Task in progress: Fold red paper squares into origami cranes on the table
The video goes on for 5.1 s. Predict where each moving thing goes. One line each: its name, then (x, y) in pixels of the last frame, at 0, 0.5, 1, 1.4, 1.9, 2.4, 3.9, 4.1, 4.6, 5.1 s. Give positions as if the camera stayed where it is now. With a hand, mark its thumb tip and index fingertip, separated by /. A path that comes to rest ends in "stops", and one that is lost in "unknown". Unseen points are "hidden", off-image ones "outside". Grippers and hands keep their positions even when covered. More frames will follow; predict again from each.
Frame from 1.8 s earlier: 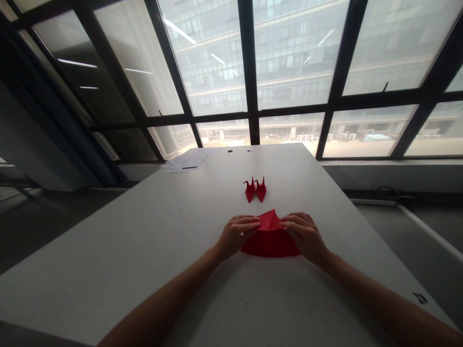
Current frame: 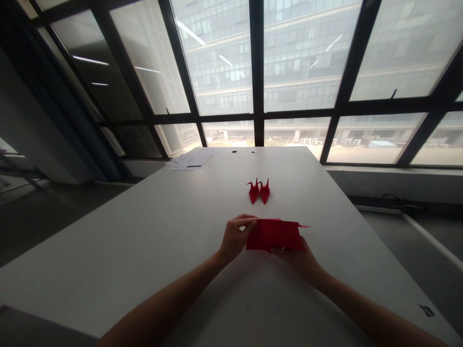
red origami paper sheet: (274, 235) (274, 236) (268, 240) (271, 240) (271, 240) (274, 240) (272, 243) (272, 241) (272, 241) (276, 253)
left hand: (258, 221)/(262, 221) (256, 223)/(261, 221) (262, 225)/(268, 227) (269, 235)/(273, 222) (264, 228)/(260, 222) (261, 230)/(262, 230) (265, 232)/(263, 231) (265, 231)/(261, 224) (264, 234)/(265, 226) (270, 252)/(282, 238)
right hand: (272, 249)/(275, 243) (298, 222)/(296, 215) (280, 236)/(279, 236) (279, 238)/(279, 240) (283, 232)/(282, 235) (284, 227)/(284, 229) (280, 234)/(280, 235) (292, 222)/(279, 227) (283, 228)/(280, 220) (283, 238)/(277, 227)

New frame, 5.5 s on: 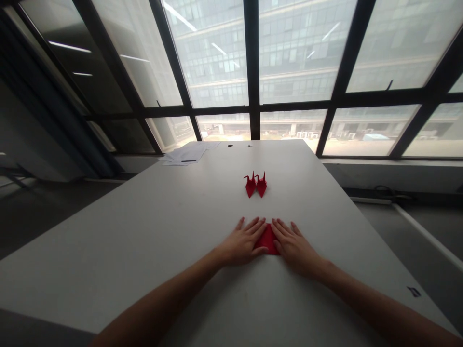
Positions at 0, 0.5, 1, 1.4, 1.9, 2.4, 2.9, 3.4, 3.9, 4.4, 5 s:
left hand: (267, 250)/(269, 224) (268, 245)/(269, 223) (265, 240)/(268, 222) (262, 253)/(265, 227) (266, 252)/(267, 231) (263, 255)/(261, 229) (266, 248)/(265, 224) (265, 250)/(269, 229) (251, 233)/(255, 220) (263, 253)/(264, 228) (258, 237)/(257, 220)
right hand: (276, 241)/(268, 225) (269, 245)/(271, 221) (269, 244)/(273, 220) (269, 256)/(264, 230) (274, 248)/(269, 245) (267, 261)/(263, 232) (267, 261)/(262, 232) (271, 253)/(262, 232) stops

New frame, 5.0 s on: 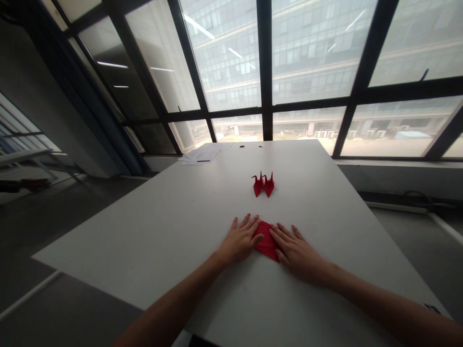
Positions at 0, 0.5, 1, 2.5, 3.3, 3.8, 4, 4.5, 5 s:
red origami paper sheet: (268, 240) (273, 241) (269, 236) (270, 236) (273, 232) (273, 233) (272, 232) (278, 235) (278, 236)
left hand: (262, 235)/(262, 219) (271, 257)/(274, 229) (259, 241)/(258, 221) (267, 245)/(274, 243) (272, 255)/(276, 233) (263, 241)/(266, 223) (271, 257)/(275, 231) (267, 255)/(278, 241) (267, 252)/(278, 244)
right hand: (277, 251)/(268, 231) (283, 238)/(281, 219) (275, 252)/(273, 226) (277, 244)/(267, 243) (275, 246)/(270, 237) (272, 249)/(270, 238) (270, 260)/(269, 235) (288, 225)/(284, 217) (287, 226)/(281, 221)

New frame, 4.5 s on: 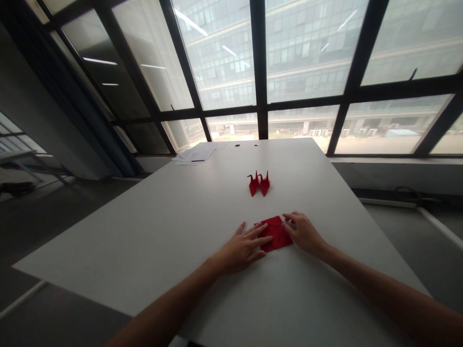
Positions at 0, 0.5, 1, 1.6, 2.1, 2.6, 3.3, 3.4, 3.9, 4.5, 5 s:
left hand: (264, 254)/(274, 240) (264, 252)/(275, 243) (264, 253)/(273, 241) (267, 253)/(270, 228) (268, 249)/(271, 226) (265, 255)/(265, 228) (260, 236)/(266, 225) (258, 233)/(264, 223) (254, 233)/(258, 231) (253, 231)/(260, 223) (254, 235)/(259, 235)
right hand: (284, 223)/(281, 215) (283, 225)/(277, 220) (278, 240)/(274, 238) (274, 247)/(271, 233) (276, 246)/(271, 233) (267, 254)/(266, 229) (276, 237)/(273, 218) (277, 238)/(271, 221) (274, 247)/(275, 250) (277, 240)/(275, 247) (277, 240)/(276, 246)

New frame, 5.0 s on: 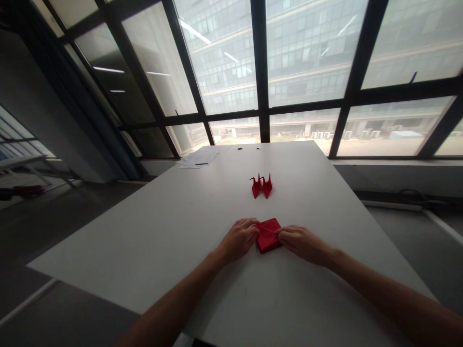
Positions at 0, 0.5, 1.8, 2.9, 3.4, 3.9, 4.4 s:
left hand: (257, 236)/(262, 237) (261, 241)/(262, 234) (259, 235)/(263, 231) (267, 236)/(273, 228) (267, 238)/(274, 231) (272, 251)/(279, 237) (272, 250)/(278, 236)
right hand: (280, 241)/(278, 247) (284, 229)/(282, 235) (284, 232)/(285, 237) (278, 226)/(274, 222) (280, 231)/(273, 219) (281, 231)/(275, 215) (279, 233)/(276, 216)

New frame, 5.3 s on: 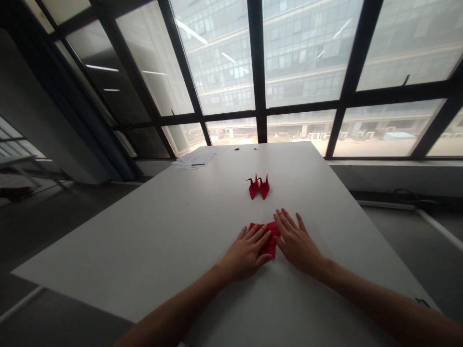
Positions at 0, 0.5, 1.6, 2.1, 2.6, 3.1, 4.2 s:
left hand: (272, 258)/(274, 232) (272, 259)/(271, 231) (262, 251)/(258, 227) (269, 250)/(267, 227) (270, 255)/(268, 229) (271, 257)/(272, 230) (263, 252)/(268, 236)
right hand: (277, 237)/(273, 217) (276, 237)/(278, 218) (274, 243)/(271, 223) (273, 243)/(272, 223) (269, 254)/(267, 231) (274, 238)/(271, 220) (274, 251)/(262, 236)

